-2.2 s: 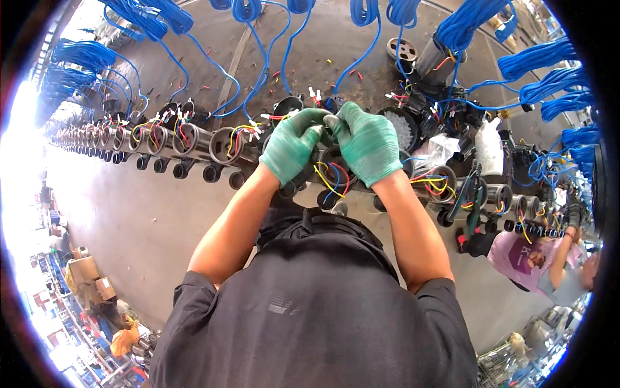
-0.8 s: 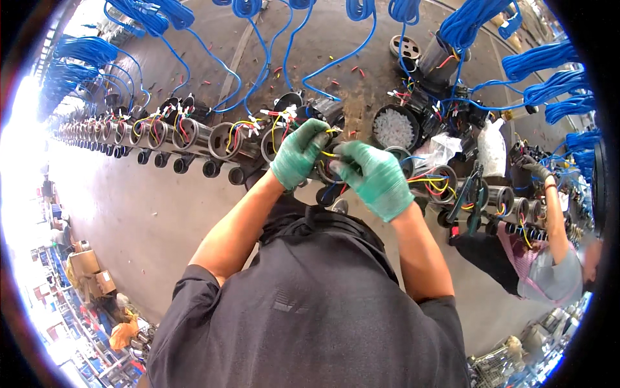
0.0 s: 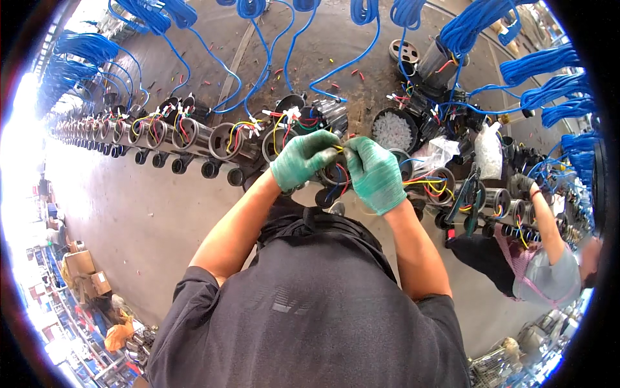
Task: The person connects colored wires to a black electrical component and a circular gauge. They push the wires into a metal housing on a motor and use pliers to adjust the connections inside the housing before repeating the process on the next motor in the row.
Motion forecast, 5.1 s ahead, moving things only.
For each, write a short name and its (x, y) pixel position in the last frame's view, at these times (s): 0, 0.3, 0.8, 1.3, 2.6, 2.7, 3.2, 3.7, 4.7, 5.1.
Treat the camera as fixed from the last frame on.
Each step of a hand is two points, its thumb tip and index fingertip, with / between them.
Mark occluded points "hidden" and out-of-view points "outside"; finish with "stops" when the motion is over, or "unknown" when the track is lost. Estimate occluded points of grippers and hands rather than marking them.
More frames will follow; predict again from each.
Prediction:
yellow motor wire: (337, 148) (338, 151) (337, 150) (333, 148) (345, 149) (344, 148) (340, 145) (339, 143) (320, 163) (320, 162)
white plastic crimp cap: hidden hidden hidden hidden hidden hidden hidden (361, 138) (332, 144) (331, 142)
right hand: (348, 150)/(348, 146) (346, 151)/(340, 158) (348, 156)/(345, 153) (350, 156)/(344, 139) (400, 117)/(395, 114) (403, 128)/(396, 124) (404, 126)/(398, 123) (363, 141)/(361, 132) (447, 161)/(454, 148) (451, 215)/(476, 182)

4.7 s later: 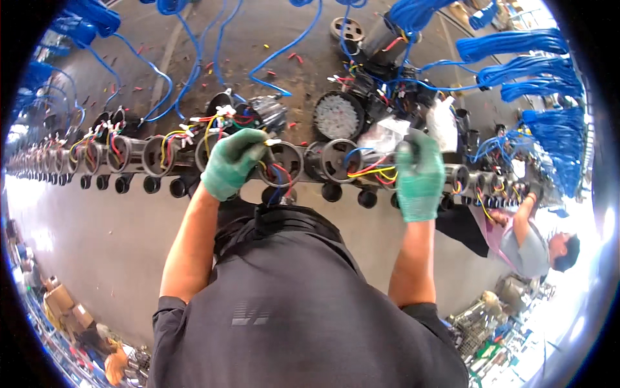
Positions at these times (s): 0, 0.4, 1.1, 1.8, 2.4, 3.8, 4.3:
green-handled crimping pliers: (425, 181) (425, 180) (303, 163) (294, 161) (401, 153) (403, 178) (403, 178)
white plastic crimp cap: (273, 142) (272, 140) (278, 138) (279, 143) (279, 147) (255, 122) (245, 127)
left hand: (264, 147)/(269, 140) (263, 145)/(270, 140) (269, 144)/(274, 135) (270, 147)/(276, 135) (272, 155)/(278, 146) (271, 128)/(279, 119) (265, 130)/(269, 124)
right hand: (402, 148)/(409, 134) (409, 198)/(433, 163) (310, 187)/(308, 133) (304, 179)/(301, 142) (394, 167)/(408, 128) (278, 126)/(284, 122) (289, 201)/(280, 196)

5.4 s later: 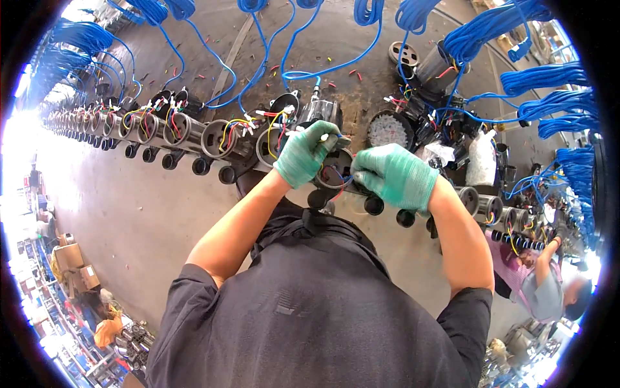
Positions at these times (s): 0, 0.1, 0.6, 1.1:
blue motor wire: (345, 181) (347, 138) (343, 138) (339, 143)
right hand: (362, 175)/(363, 171) (359, 161)/(357, 156) (349, 141)/(351, 137) (344, 141)/(340, 150)

